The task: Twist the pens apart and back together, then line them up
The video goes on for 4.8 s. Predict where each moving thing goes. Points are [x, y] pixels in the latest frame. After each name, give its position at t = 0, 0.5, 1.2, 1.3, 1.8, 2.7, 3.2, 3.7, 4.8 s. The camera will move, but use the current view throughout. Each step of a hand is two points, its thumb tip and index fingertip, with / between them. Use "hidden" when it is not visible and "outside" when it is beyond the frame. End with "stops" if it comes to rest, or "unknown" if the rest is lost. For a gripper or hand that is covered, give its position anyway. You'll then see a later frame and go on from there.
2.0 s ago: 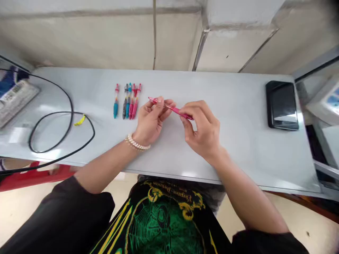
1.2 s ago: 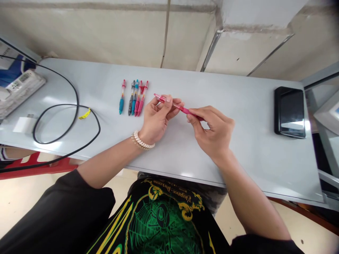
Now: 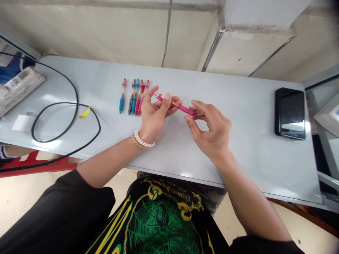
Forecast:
pink retractable pen: [176, 105] [173, 106] [104, 91] [102, 90] [118, 106] hidden hidden hidden [186, 121]
pink pen with blue grip: [123, 96] [123, 96] [123, 96] [123, 96] [123, 96] hidden hidden hidden [193, 122]
blue retractable pen: [136, 97] [136, 97] [136, 97] [136, 97] [136, 97] hidden hidden hidden [190, 124]
pink retractable pen: [139, 97] [139, 97] [139, 97] [139, 97] [139, 97] hidden hidden hidden [180, 123]
pink retractable pen: [144, 97] [144, 97] [144, 97] [144, 97] [144, 97] hidden hidden hidden [175, 121]
left hand: [172, 91]/[160, 84] [176, 93]/[171, 98] [73, 34]/[94, 65] [71, 35]/[91, 63] [132, 85]/[116, 78] [193, 115]/[189, 103] [215, 141]/[208, 125] [215, 147]/[206, 135] [188, 112]/[180, 104]
right hand: [189, 115]/[185, 111] [186, 115]/[182, 117] [181, 118]/[181, 121] [181, 118]/[180, 122] [178, 122]/[176, 125] [170, 133]/[179, 107] unknown

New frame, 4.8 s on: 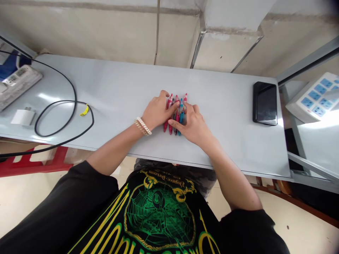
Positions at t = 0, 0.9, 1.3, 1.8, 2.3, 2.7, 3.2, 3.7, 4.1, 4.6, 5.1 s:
pink retractable pen: [176, 113] [177, 113] [178, 108] [178, 101] stops
pink pen with blue grip: [183, 113] [185, 111] [185, 108] [188, 106] [189, 105] [193, 106] [192, 105] [197, 94] [163, 93] [164, 91] [165, 94]
blue retractable pen: [180, 115] [181, 114] [182, 108] [182, 102] stops
gray retractable pen: hidden [174, 113] [174, 108] [175, 101] stops
pink retractable pen: [172, 114] [171, 113] [171, 108] [171, 102] stops
pink retractable pen: [167, 114] [167, 112] [167, 108] [167, 101] stops
left hand: [178, 104]/[171, 98] [181, 137]/[184, 107] [179, 131]/[186, 104] [182, 126]/[187, 104] [182, 125]/[187, 109] [182, 122]/[186, 103] [183, 122]/[187, 108] [178, 107]/[178, 91] [169, 96]/[168, 97] [168, 91]/[161, 94] [170, 95]/[163, 96]
right hand: [168, 121]/[179, 102] [176, 138]/[175, 115] [178, 132]/[177, 114] [182, 126]/[182, 116] [189, 124]/[184, 121] [191, 121]/[189, 118] [195, 119]/[191, 118] [203, 111]/[204, 106] [177, 102]/[176, 116] [179, 100]/[177, 101] [176, 103]/[175, 102]

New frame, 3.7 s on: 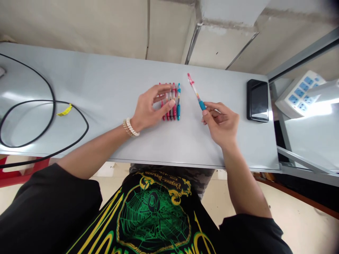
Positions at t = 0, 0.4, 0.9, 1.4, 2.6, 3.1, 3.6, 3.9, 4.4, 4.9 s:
pink pen with blue grip: [197, 95] [161, 96] [161, 94] [162, 97] [169, 102] [168, 101] [164, 101] [163, 101] [128, 93] [135, 92]
left hand: [176, 108]/[175, 90] [166, 96]/[165, 97] [164, 91]/[156, 93] [167, 95]/[158, 96] [169, 97]/[160, 97] [168, 97]/[159, 98] [167, 94]/[158, 97] [167, 94]/[158, 95] [111, 55]/[124, 74] [140, 89]/[130, 74]
right hand: [201, 111]/[201, 106] [176, 103]/[174, 118] [176, 100]/[175, 101] [173, 104]/[172, 103] [178, 110]/[171, 104] [177, 107]/[176, 102] [177, 108]/[173, 106] [171, 112]/[169, 107] [183, 102]/[181, 104] [182, 113]/[180, 114]

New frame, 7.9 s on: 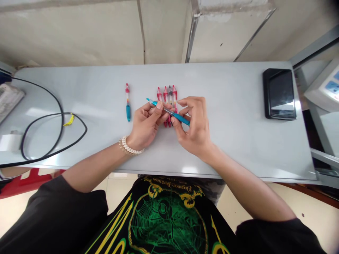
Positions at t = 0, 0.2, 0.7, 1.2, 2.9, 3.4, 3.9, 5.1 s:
blue retractable pen: [168, 111] [166, 108] [162, 107] [160, 106] hidden hidden [126, 104] [126, 104]
left hand: [165, 101]/[165, 106] [159, 96]/[160, 102] stops
right hand: [175, 117]/[176, 103] [177, 114]/[174, 107] [174, 116]/[173, 108] [176, 113]/[174, 113] [172, 117]/[172, 116] [174, 117]/[171, 112] [221, 98]/[233, 83] [178, 114]/[173, 110]

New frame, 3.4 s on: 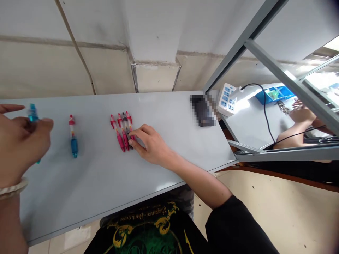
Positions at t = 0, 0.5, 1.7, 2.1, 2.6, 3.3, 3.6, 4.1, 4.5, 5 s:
pink retractable pen: [131, 129] [131, 129] [131, 130] [138, 128] [118, 130] [114, 130] [110, 131] [114, 133] [123, 132] [121, 134]
right hand: [130, 140]/[128, 136] [168, 118]/[173, 106] [136, 136]/[131, 133] [136, 138]/[135, 138] [128, 139]/[125, 136] [131, 134]/[129, 133] [129, 136]/[129, 134] [133, 136]/[124, 133] [137, 134]/[128, 134] [133, 139]/[131, 128]

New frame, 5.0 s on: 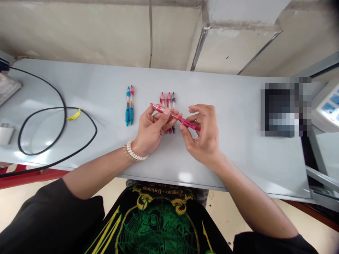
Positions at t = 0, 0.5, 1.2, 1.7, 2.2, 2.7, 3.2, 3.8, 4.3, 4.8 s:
pink retractable pen: [175, 116] [171, 113] [166, 112] [123, 106] [120, 106] [117, 106] stops
gray retractable pen: [174, 111] [174, 111] [174, 111] [174, 111] [172, 112] [166, 112] [168, 113] [168, 112] [172, 115] [176, 113]
left hand: [175, 110]/[166, 110] [171, 106]/[163, 108] [169, 102]/[162, 106] [96, 70]/[116, 88] unknown
right hand: [182, 124]/[184, 112] [184, 121]/[183, 116] [183, 117]/[179, 126] [186, 115]/[184, 121] [175, 127]/[174, 128] [181, 120]/[178, 118] [179, 123]/[177, 118] [183, 117]/[181, 117] [175, 126]/[177, 109] [187, 120]/[180, 117]

